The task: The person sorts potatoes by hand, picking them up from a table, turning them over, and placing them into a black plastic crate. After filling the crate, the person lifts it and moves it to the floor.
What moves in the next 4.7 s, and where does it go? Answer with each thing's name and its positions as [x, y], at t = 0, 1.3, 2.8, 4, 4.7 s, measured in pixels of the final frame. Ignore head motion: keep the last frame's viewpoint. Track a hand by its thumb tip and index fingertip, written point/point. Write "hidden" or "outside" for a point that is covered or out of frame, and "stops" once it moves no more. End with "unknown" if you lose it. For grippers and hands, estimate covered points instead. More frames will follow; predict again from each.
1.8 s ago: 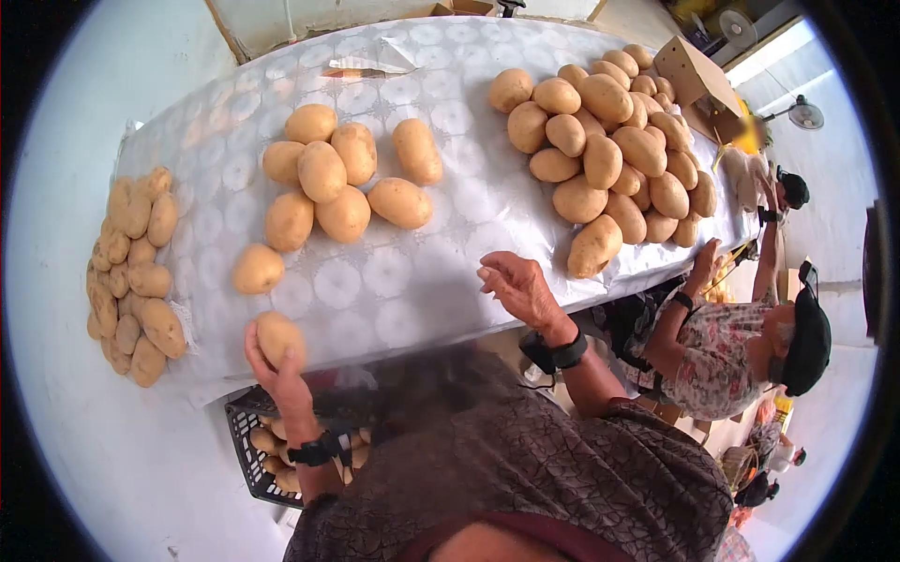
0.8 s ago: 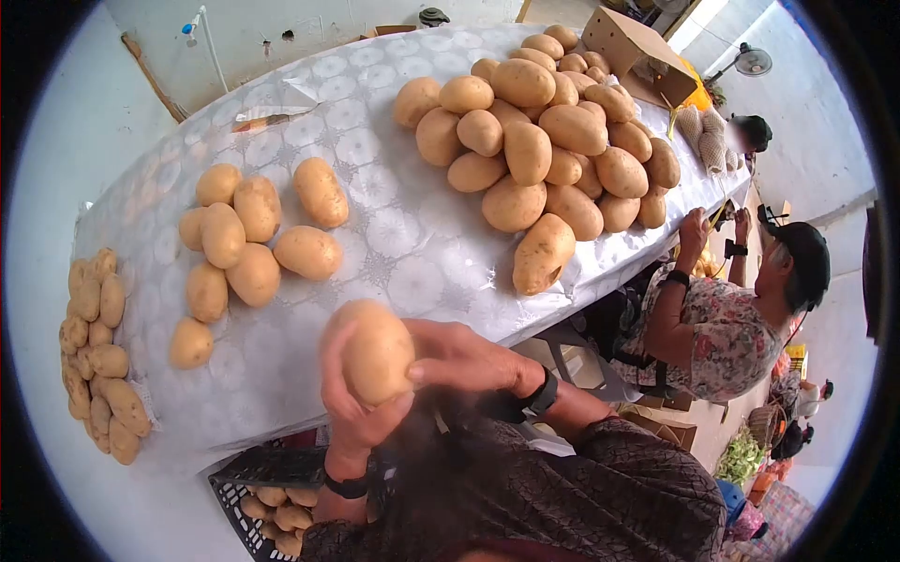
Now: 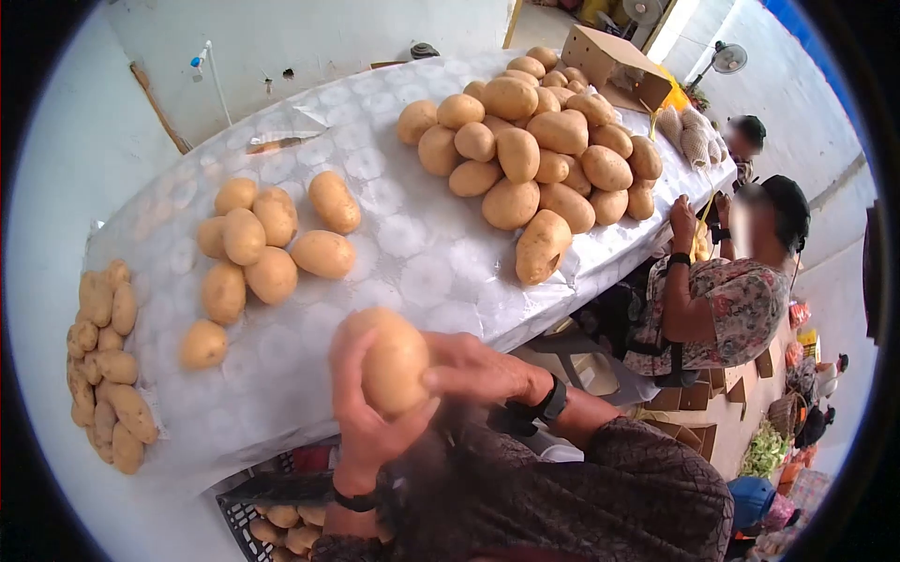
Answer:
smooth oval tan potato: [392, 364] [419, 306] [446, 261] [471, 261] [473, 227]
left hand: [428, 395]/[373, 330] [463, 330]/[404, 254] [508, 280]/[445, 195] [508, 282]/[472, 207] [524, 247]/[480, 159]
right hand: [423, 379]/[388, 345] [462, 290]/[426, 301] [496, 218]/[448, 253] [509, 229]/[476, 267] [512, 199]/[474, 226]

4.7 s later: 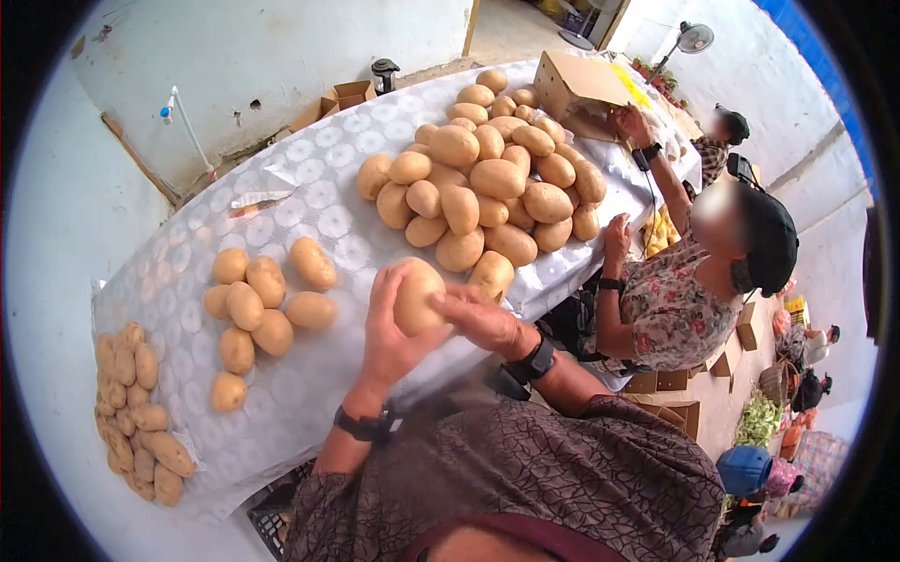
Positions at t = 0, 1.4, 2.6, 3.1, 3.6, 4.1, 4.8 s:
smooth oval tan potato: [418, 296] [440, 166] stops
oval tan potato: [309, 311] [309, 311] [309, 311] [302, 314] [316, 317] [329, 319] [335, 351]
left hand: [446, 326]/[410, 263] [446, 186]/[433, 143] [342, 385]/[320, 366] [319, 411]/[303, 398] [308, 416]/[297, 403] [294, 413]/[282, 398] [300, 360]/[296, 340]
right hand: [434, 294]/[415, 303] [458, 174]/[463, 167] [332, 335]/[330, 299] [312, 336]/[316, 302] [293, 326]/[306, 306] [308, 328]/[312, 310] [305, 347]/[314, 346]

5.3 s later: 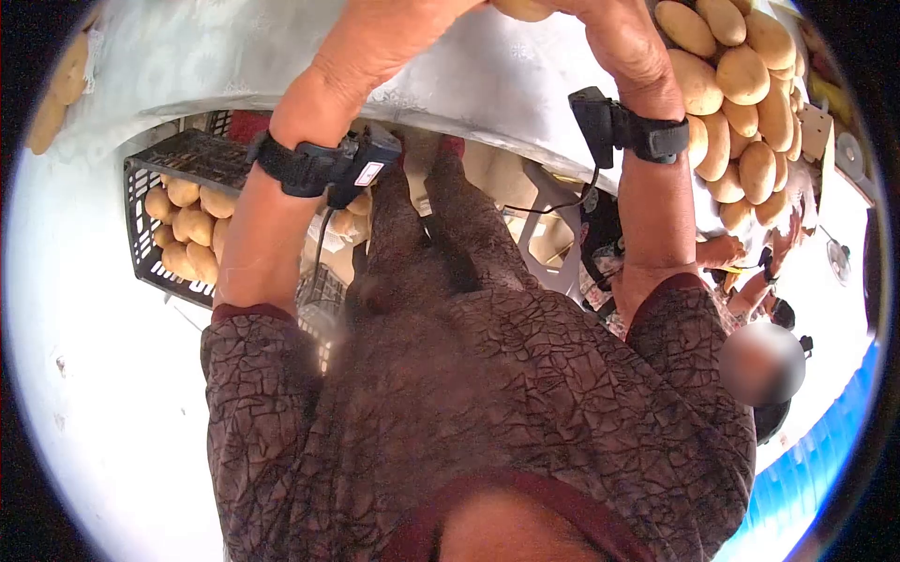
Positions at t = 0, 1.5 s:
oval tan potato: [523, 7] [755, 30]
left hand: outside [755, 39]/[740, 7]
right hand: outside [775, 56]/[760, 46]

